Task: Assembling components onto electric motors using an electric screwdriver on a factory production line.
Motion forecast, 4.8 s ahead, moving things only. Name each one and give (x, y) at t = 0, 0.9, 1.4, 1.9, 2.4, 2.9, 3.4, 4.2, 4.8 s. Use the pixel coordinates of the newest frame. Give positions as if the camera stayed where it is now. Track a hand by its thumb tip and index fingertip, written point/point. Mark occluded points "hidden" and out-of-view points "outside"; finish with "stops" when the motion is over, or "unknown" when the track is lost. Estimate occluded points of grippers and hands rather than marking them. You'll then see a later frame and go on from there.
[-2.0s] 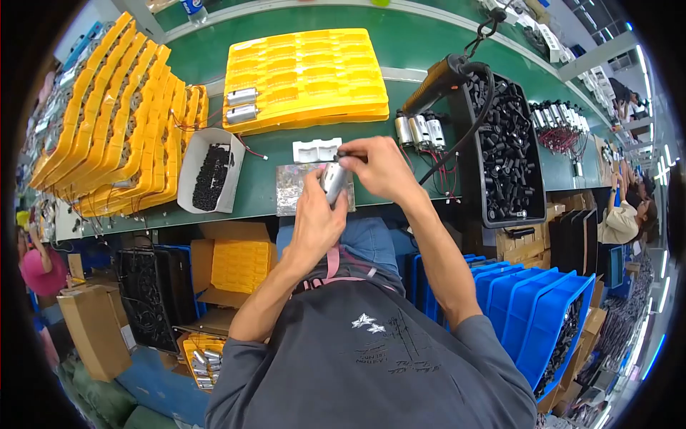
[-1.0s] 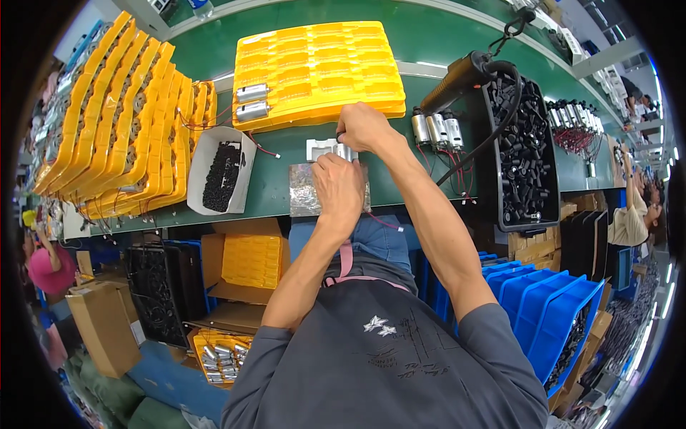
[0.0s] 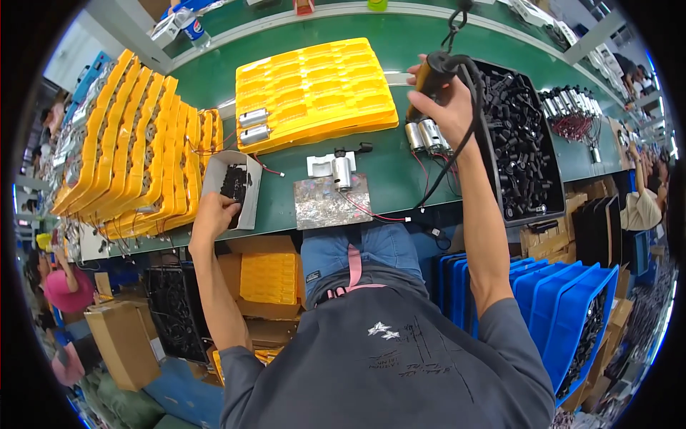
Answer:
black corded electric screwdriver: (431, 82) (400, 107) (385, 109) (366, 104) (357, 103) (362, 100) (358, 102) (356, 106) (384, 112)
black plastic crank arm: (354, 150) hidden hidden hidden hidden hidden hidden (335, 153) (337, 153)
left hand: (239, 211)/(233, 207) (342, 163)/(339, 159) (343, 162)/(338, 157) (347, 165)/(337, 155) (344, 161)/(332, 144) (347, 169)/(336, 156) (349, 169)/(335, 147) (350, 170)/(338, 150) (346, 167)/(329, 140)
right hand: (411, 93)/(421, 61) (371, 111)/(383, 81) (354, 114)/(364, 87) (336, 116)/(339, 99) (329, 115)/(329, 95) (333, 114)/(333, 97) (331, 115)/(329, 98) (332, 124)/(330, 94) (371, 117)/(371, 67)

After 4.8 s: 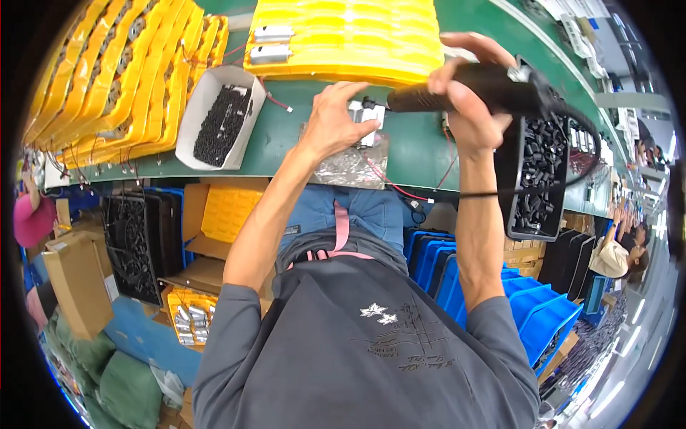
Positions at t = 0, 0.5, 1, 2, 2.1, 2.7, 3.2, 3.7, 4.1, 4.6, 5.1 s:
black corded electric screwdriver: (477, 90) (540, 227) (554, 261) (468, 80) (476, 72) (529, 102) stops
silver motor with wires: (369, 127) (371, 120) (497, 131) (505, 133) (505, 133) (505, 133) hidden hidden hidden hidden hidden
silver motor with wires: (273, 34) (273, 34) (273, 34) (272, 31) (265, 29) outside (378, 171) (378, 215) (379, 209) (388, 207) (382, 188)
black plastic crank arm: (374, 104) (392, 106) (507, 102) (512, 123) (512, 123) (512, 123) hidden hidden hidden hidden hidden
black plastic crank arm: hidden hidden hidden hidden hidden (545, 151) (602, 207) (434, 188) (428, 190) (426, 192) (401, 172)
left hand: (373, 122)/(361, 85) (373, 132)/(359, 96) (491, 120)/(472, 90) (282, 31)/(253, 28) (279, 28)/(253, 24) outside (394, 183)/(382, 171) (393, 227)/(383, 194) (386, 222)/(377, 184) (385, 214)/(382, 176) (374, 196)/(369, 165)
right hand: (458, 87)/(478, 34) (513, 224)/(546, 186) (527, 250)/(559, 224) (433, 99)/(444, 53) (449, 97)/(472, 56) (535, 145)/(544, 150) (595, 204)/(606, 205) (418, 200)/(428, 150) (415, 198)/(417, 156) (416, 191)/(414, 166) (401, 176)/(390, 157)

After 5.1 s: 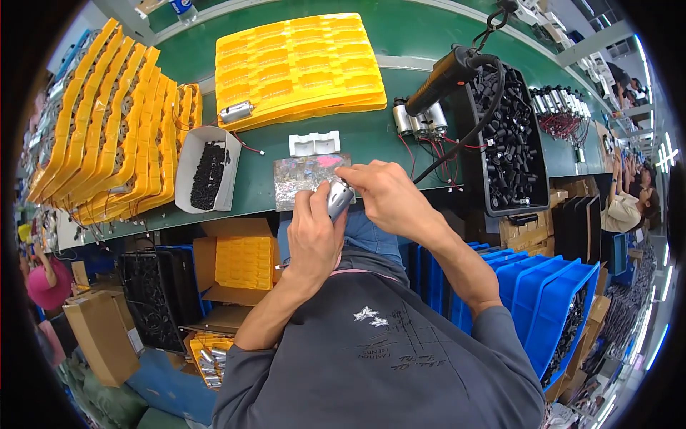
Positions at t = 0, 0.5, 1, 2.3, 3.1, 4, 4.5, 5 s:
black corded electric screwdriver: (441, 80) (441, 80) (441, 80) (426, 76) (413, 120) (399, 113) (348, 77) (344, 78)
silver motor with wires: (339, 198) (326, 149) (323, 145) (326, 148) stops
black plastic crank arm: (347, 179) (331, 130) (327, 131) (337, 131) (337, 131) (337, 131) hidden hidden
left hand: (340, 209)/(325, 183) (339, 159)/(317, 151) (336, 156)/(311, 149) (209, 161)/(206, 161) (337, 163)/(333, 157) (336, 162)/(331, 157) (330, 146)/(324, 139) (332, 146)/(321, 129)
right hand: (355, 185)/(340, 171) (331, 130)/(325, 125) (329, 131)/(322, 127) (388, 107)/(391, 98) (369, 127)/(380, 95) (353, 124)/(368, 90) (317, 92)/(322, 71) (315, 97)/(318, 73)

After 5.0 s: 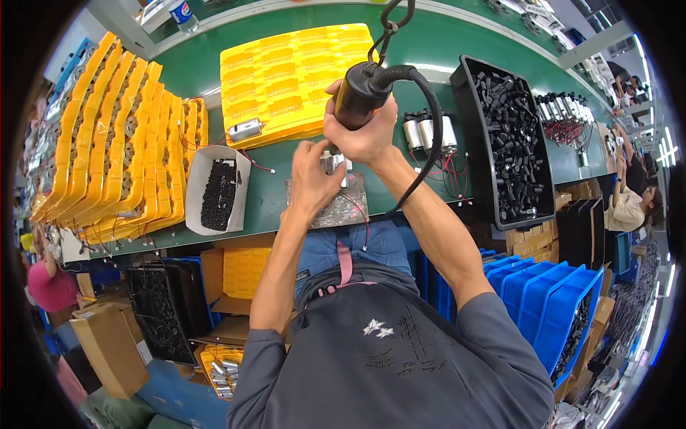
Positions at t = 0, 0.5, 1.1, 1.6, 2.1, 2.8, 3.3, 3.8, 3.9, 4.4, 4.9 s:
black corded electric screwdriver: (358, 97) (357, 98) (365, 96) (340, 98) (344, 95) (336, 98) (477, 189) (517, 229) (508, 225) (476, 222) (435, 174)
silver motor with wires: (339, 169) (341, 166) (341, 165) (340, 164) (342, 162) (342, 163) (344, 161) (351, 149) (385, 140) (415, 131) (412, 131)
silver motor with wires: (244, 130) (244, 130) (244, 130) (244, 130) (244, 130) (244, 130) (244, 130) (244, 130) (244, 130) (244, 130) (229, 118)
black plastic crank arm: hidden hidden hidden hidden hidden hidden (355, 150) (393, 119) (427, 109) (437, 113) (447, 115)
left hand: (343, 163)/(332, 145) (351, 171)/(339, 146) (351, 171)/(339, 145) (352, 169)/(338, 147) (352, 170)/(339, 146) (352, 168)/(339, 145) (350, 172)/(325, 138) (363, 149)/(347, 125) (389, 137)/(371, 112) (410, 125)/(391, 97) (264, 119)/(235, 119)
right hand: (328, 116)/(331, 92) (324, 121)/(324, 96) (328, 110)/(328, 88) (304, 114)/(302, 96) (316, 118)/(309, 95) (311, 122)/(303, 92) (441, 198)/(460, 151) (475, 233)/(494, 195) (466, 234)/(479, 194) (435, 247)/(439, 195) (398, 210)/(398, 136)

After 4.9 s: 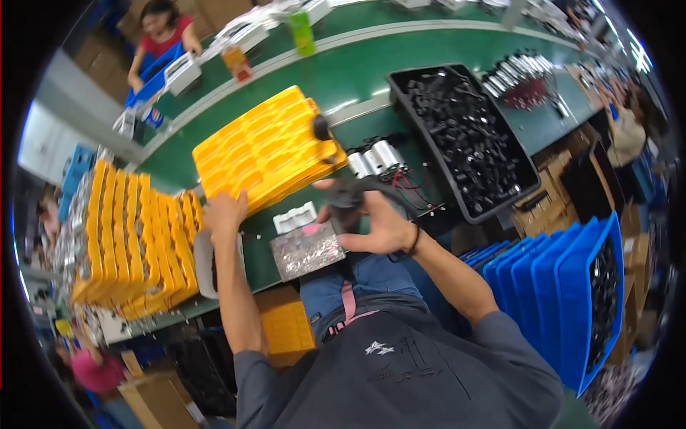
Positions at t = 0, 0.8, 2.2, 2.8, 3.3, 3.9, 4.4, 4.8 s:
black corded electric screwdriver: (346, 206) (358, 119) stops
silver motor with wires: (215, 202) (198, 192) (333, 278) (328, 276) (320, 263) (307, 215) stops
black plastic crank arm: hidden hidden (356, 247) (345, 256) (329, 245) (307, 199) stops
left hand: (244, 194)/(223, 199) (187, 184)/(188, 185) (353, 282)/(335, 268) (336, 281)/(320, 263) (326, 267)/(307, 254) (320, 219)/(304, 225) stops
right hand: (341, 243)/(320, 183) (441, 109)/(443, 87) (348, 259)/(342, 238) (346, 268)/(325, 243) (331, 253)/(311, 234) (306, 203)/(299, 199) stops

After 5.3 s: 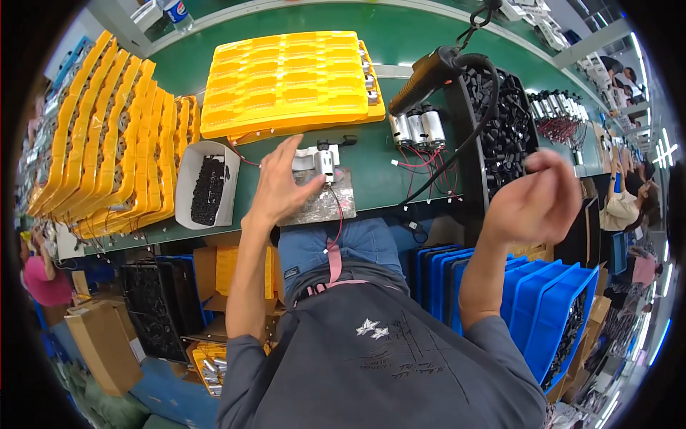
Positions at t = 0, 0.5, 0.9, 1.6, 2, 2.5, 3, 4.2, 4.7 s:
black corded electric screwdriver: (424, 80) (413, 84) (432, 82) (444, 137) (429, 167) (419, 158) (413, 152) (369, 119) (338, 87)
left hand: (317, 168)/(298, 139) (391, 120)/(387, 110) (392, 118)/(386, 114) (384, 183)/(380, 178) (219, 180)/(214, 176) (218, 200)/(213, 200) (207, 187)/(205, 182) (324, 171)/(318, 169) (316, 155)/(311, 151)
right hand: (534, 169)/(551, 149) (400, 115)/(399, 83) (414, 93)/(412, 76) (433, 138)/(429, 101) (394, 182)/(399, 142) (384, 167)/(391, 133) (378, 158)/(386, 129) (327, 129)/(337, 102) (305, 101)/(312, 79)

